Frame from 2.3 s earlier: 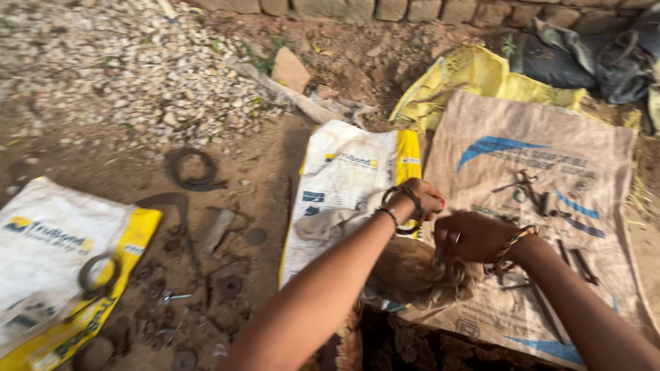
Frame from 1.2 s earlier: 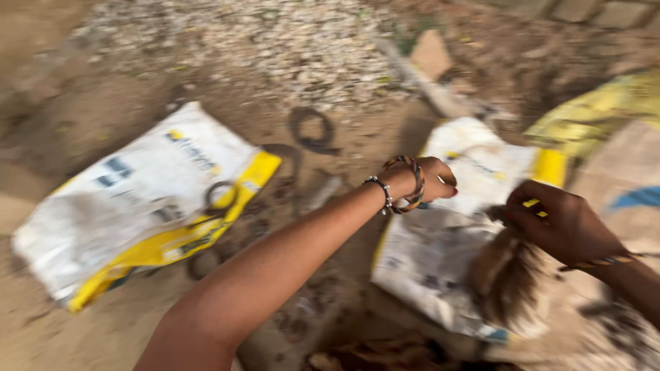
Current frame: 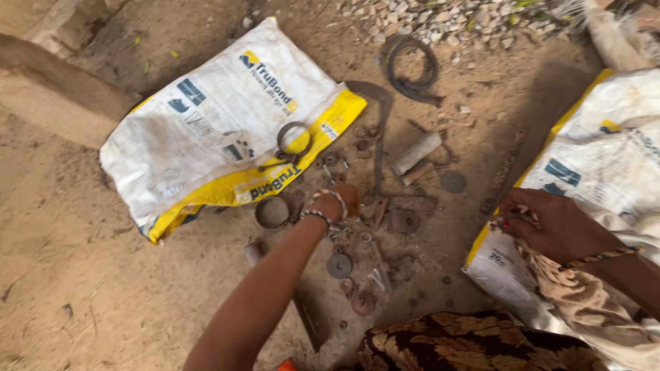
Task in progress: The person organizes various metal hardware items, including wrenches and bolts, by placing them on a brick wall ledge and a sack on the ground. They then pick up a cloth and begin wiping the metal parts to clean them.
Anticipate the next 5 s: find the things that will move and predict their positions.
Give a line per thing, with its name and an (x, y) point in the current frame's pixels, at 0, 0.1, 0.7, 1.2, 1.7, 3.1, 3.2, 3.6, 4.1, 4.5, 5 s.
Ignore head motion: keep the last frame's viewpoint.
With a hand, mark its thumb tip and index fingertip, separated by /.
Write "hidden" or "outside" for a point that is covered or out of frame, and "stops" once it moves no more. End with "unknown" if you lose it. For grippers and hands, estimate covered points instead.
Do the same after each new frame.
stained beige cloth rag: (572, 294) (568, 291) (572, 295) (578, 300) (617, 293) (614, 294) (617, 294) (632, 297) (631, 299) (614, 299) (624, 302)
small silver bolt: hidden hidden hidden hidden hidden (637, 247) (634, 245) (627, 241) (637, 250) (641, 248) (658, 254)
left hand: (346, 211)/(346, 205) (351, 218)/(355, 211) (364, 226)/(371, 210) (346, 219)/(351, 211) (470, 199)/(463, 193) (624, 242)/(636, 234) (618, 237)/(629, 230) (625, 240)/(630, 221) (633, 252)/(640, 243) (622, 245)/(646, 238) (653, 258)/outside
right hand: (503, 223)/(506, 209) (504, 225)/(505, 214) (527, 230)/(529, 220) (537, 231)/(539, 223) (607, 212)/(611, 194) outside outside (654, 264)/outside outside (654, 261)/(638, 253) outside

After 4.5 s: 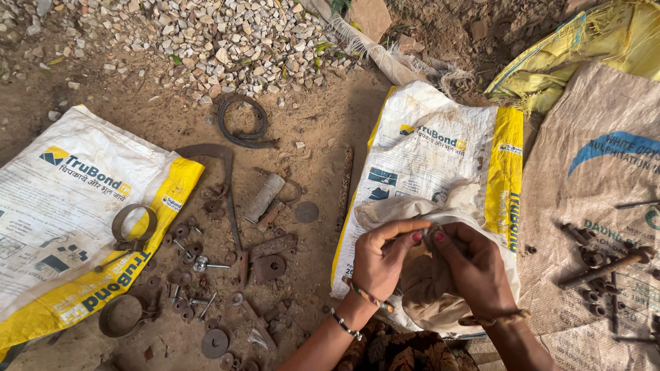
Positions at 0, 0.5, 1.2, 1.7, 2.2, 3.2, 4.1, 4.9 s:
left hand: (413, 236)/(424, 225) (429, 239)/(431, 225) (410, 226)/(412, 217) (420, 231)/(424, 224) (424, 245)/(414, 197) (425, 245)/(419, 208) (432, 244)/(430, 237) (428, 248)/(425, 246)
right hand: (440, 238)/(433, 236) (444, 241)/(443, 232) (437, 244)/(436, 232) (453, 238)/(444, 230) (446, 243)/(442, 232) (460, 239)/(452, 227) (464, 236)/(450, 230) (462, 236)/(450, 232)

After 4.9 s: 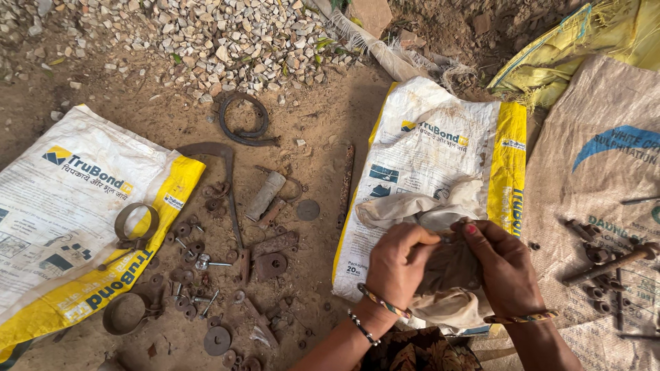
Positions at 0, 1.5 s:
stained beige cloth rag: (448, 270) (426, 263)
left hand: (434, 244)/(432, 241) (413, 212)/(420, 196)
right hand: (470, 231)/(458, 227) (427, 233)/(420, 207)

